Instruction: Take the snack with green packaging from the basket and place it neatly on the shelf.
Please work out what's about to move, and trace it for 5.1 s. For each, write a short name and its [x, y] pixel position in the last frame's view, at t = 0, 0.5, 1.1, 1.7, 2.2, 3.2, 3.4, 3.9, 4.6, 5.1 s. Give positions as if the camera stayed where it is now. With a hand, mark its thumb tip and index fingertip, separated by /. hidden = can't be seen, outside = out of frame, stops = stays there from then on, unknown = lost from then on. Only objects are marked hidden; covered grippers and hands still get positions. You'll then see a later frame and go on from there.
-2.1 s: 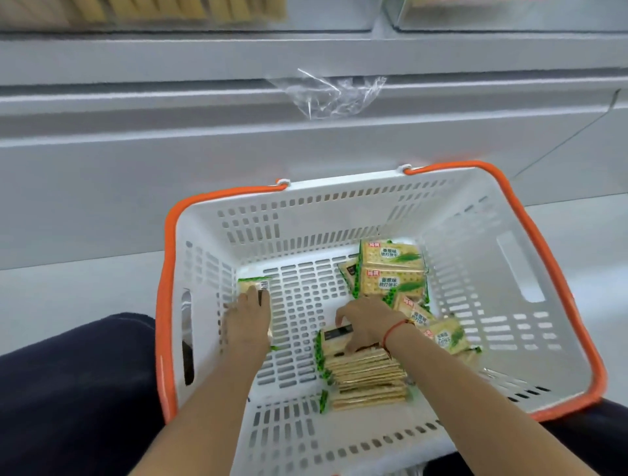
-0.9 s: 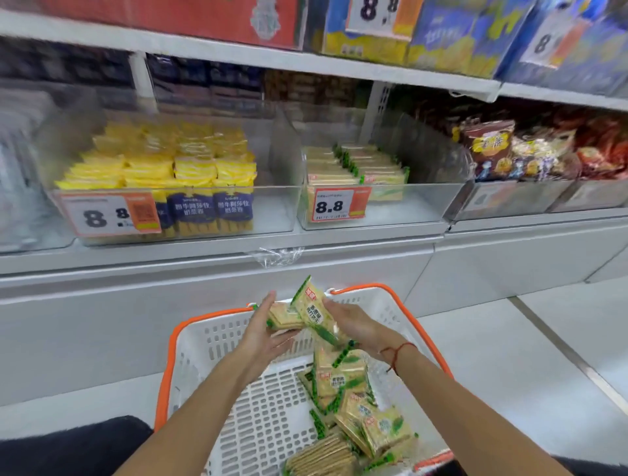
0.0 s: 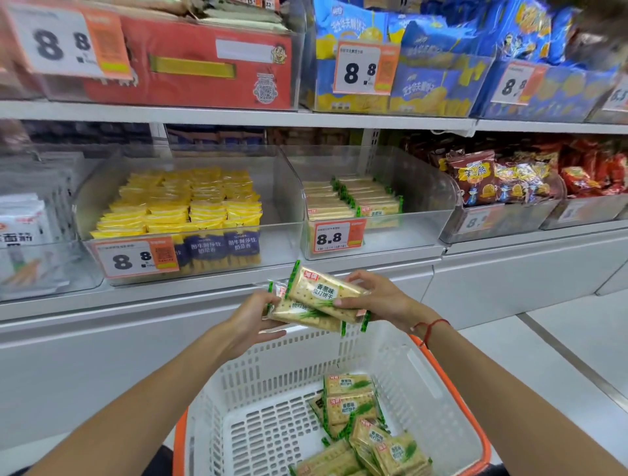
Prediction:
green-edged cracker packet: [302, 313] [313, 314] [317, 351] [295, 367] [283, 344] [335, 303] [365, 275] [407, 171] [386, 208] [386, 209]
green-edged cracker packet: [326, 292] [317, 299] [315, 335] [294, 350] [283, 328] [335, 296] [365, 268] [408, 175] [387, 212] [387, 213]
green-edged cracker packet: hidden hidden [393, 445] [383, 446] [367, 329] [337, 278] [371, 247] [413, 178] [389, 216] [389, 220]
left hand: [279, 302]/[287, 298] [304, 289]/[304, 290] [303, 333]/[303, 334] [280, 348]/[283, 349] [267, 322]/[269, 325] [323, 274]/[324, 279] [348, 248]/[355, 252] [394, 192]/[381, 175] [382, 222]/[371, 214] [378, 220]/[377, 209]
right hand: [332, 303]/[338, 288] [326, 300]/[328, 280] [357, 322]/[347, 342] [337, 452]/[332, 447] [386, 316]/[378, 313] [344, 277]/[341, 278] [381, 254]/[377, 246] [422, 190]/[427, 168] [399, 225]/[392, 208] [402, 223]/[394, 207]

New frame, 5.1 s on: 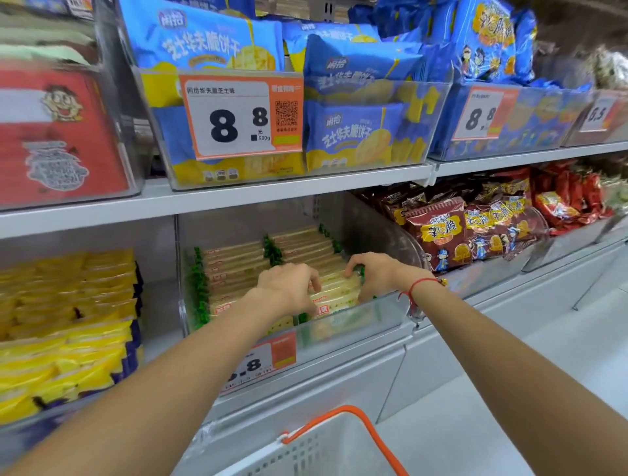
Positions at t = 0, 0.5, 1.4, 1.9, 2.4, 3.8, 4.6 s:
green-edged cracker packet: [338, 302] [340, 320] stops
left hand: [322, 307]/[320, 286] [313, 302]/[317, 298] outside outside outside outside outside
right hand: [357, 300]/[344, 277] [344, 304]/[353, 308] outside outside outside outside [301, 469]/[294, 450]

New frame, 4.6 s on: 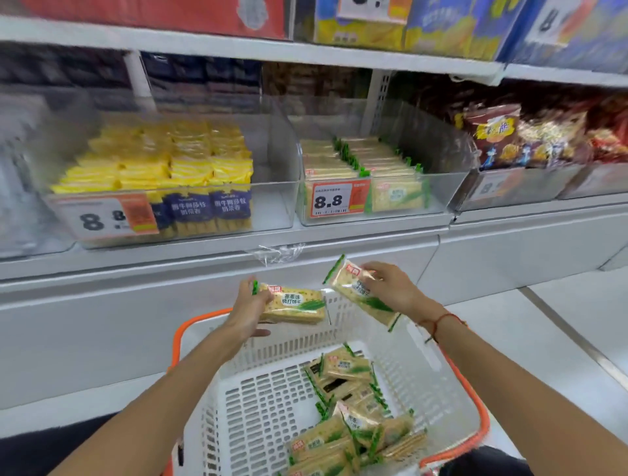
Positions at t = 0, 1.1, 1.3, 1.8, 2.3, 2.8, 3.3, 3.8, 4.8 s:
green-edged cracker packet: [291, 315] [342, 207] [363, 132] [345, 123] [322, 123] hidden hidden hidden hidden
green-edged cracker packet: [291, 301] [343, 198] [365, 135] [345, 127] [322, 127] hidden hidden hidden hidden
green-edged cracker packet: [364, 292] [343, 181] [365, 142] [345, 135] [323, 131] [313, 136] stops
left hand: [268, 294]/[260, 278] [320, 178]/[307, 171] [349, 137]/[338, 132] [333, 136]/[317, 107] [310, 127]/[301, 115] [299, 132]/[301, 121] [300, 134]/[304, 118] [301, 140]/[302, 121] [321, 263]/[327, 263]
right hand: [360, 276]/[354, 270] [352, 190]/[350, 183] [381, 150]/[376, 143] [350, 141]/[368, 121] [328, 131]/[341, 111] [320, 136]/[321, 114] [322, 145]/[320, 121] [323, 148]/[320, 120] [369, 276]/[362, 276]

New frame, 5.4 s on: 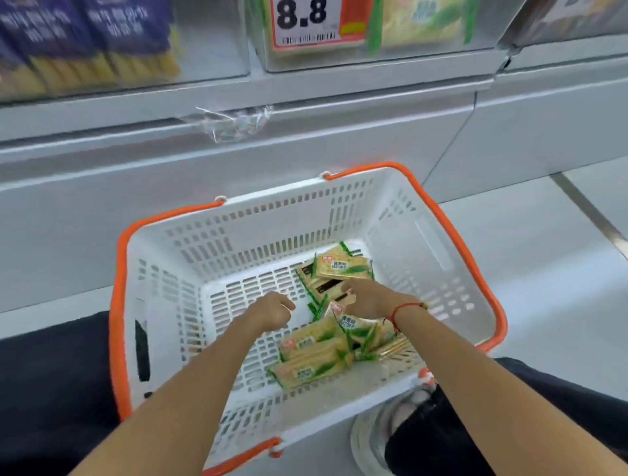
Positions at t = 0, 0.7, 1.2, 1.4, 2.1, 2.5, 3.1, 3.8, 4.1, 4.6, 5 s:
green-edged cracker packet: [309, 339] [311, 317] [324, 146] outside outside [312, 1] outside outside hidden hidden hidden
green-edged cracker packet: [351, 322] [342, 294] [395, 166] [456, 33] outside [428, 13] [432, 13] [433, 24] stops
green-edged cracker packet: [342, 266] [342, 266] [342, 266] [342, 266] [342, 266] [342, 266] [342, 266] [342, 266] [342, 266] [337, 273] [285, 269]
green-edged cracker packet: hidden hidden hidden hidden hidden hidden hidden hidden hidden [330, 253] [324, 265]
left hand: [279, 314]/[291, 311] [302, 319]/[292, 317] [307, 159]/[314, 159] outside/[348, 6] outside outside outside [315, 215]/[315, 228] [295, 258]/[290, 262] [323, 265]/[316, 269] [279, 273]/[258, 275]
right hand: [344, 306]/[342, 288] [351, 308]/[365, 308] [391, 163]/[389, 163] [453, 23]/[444, 26] outside outside outside [376, 226]/[373, 234] [358, 250]/[356, 252] [343, 270]/[346, 262] [350, 265]/[333, 246]

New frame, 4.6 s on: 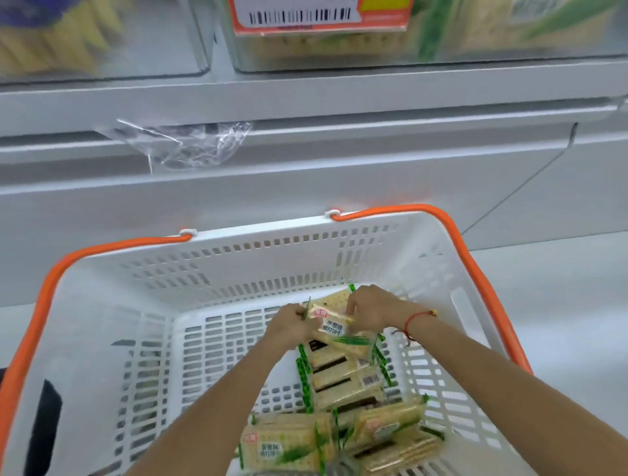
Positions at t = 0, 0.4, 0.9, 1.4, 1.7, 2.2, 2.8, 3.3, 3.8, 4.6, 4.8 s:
green-edged cracker packet: [339, 330] [273, 318] [250, 318] [243, 307] [284, 332] [262, 329] [231, 291] [50, 298] [92, 255] hidden outside
green-edged cracker packet: [334, 301] [325, 313] [324, 320] [322, 309] [287, 310] [259, 314] [228, 271] [42, 251] [85, 218] hidden outside
green-edged cracker packet: [329, 351] [329, 351] [329, 351] [329, 351] [329, 351] [333, 348] [345, 318] [141, 310] outside hidden hidden
left hand: [323, 317]/[313, 319] [263, 324]/[242, 317] [215, 315]/[225, 316] [209, 297]/[225, 298] [264, 292]/[268, 293] [236, 314]/[243, 312] [189, 273]/[204, 268] outside/[7, 229] outside/[40, 149] unknown
right hand: [347, 327]/[354, 314] [357, 320]/[340, 290] [325, 319]/[318, 311] [337, 309]/[327, 307] [303, 312]/[294, 289] [343, 355]/[330, 324] [320, 297]/[338, 292] [167, 281]/[231, 250] [40, 114]/[184, 33] unknown

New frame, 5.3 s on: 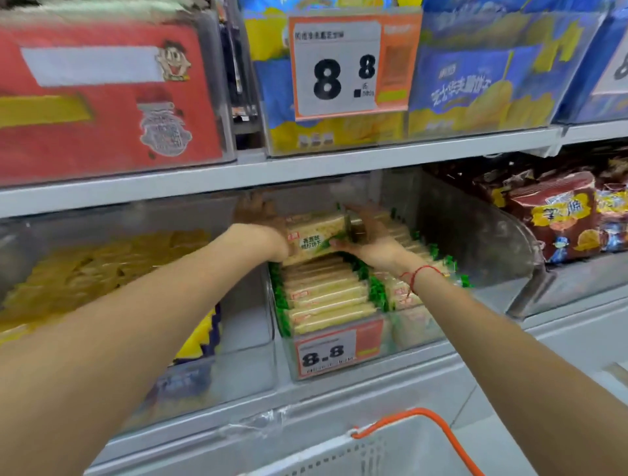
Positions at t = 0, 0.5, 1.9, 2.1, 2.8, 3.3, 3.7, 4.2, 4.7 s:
green-edged cracker packet: [316, 240] [322, 252] [314, 261] [314, 261] hidden hidden hidden hidden hidden
left hand: [295, 245]/[276, 213] [286, 254]/[290, 238] [295, 290]/[302, 272] [313, 409]/[321, 383] outside outside outside outside outside
right hand: [331, 244]/[344, 207] [337, 256]/[330, 213] [361, 307]/[359, 308] [385, 440]/[378, 439] outside outside outside outside outside

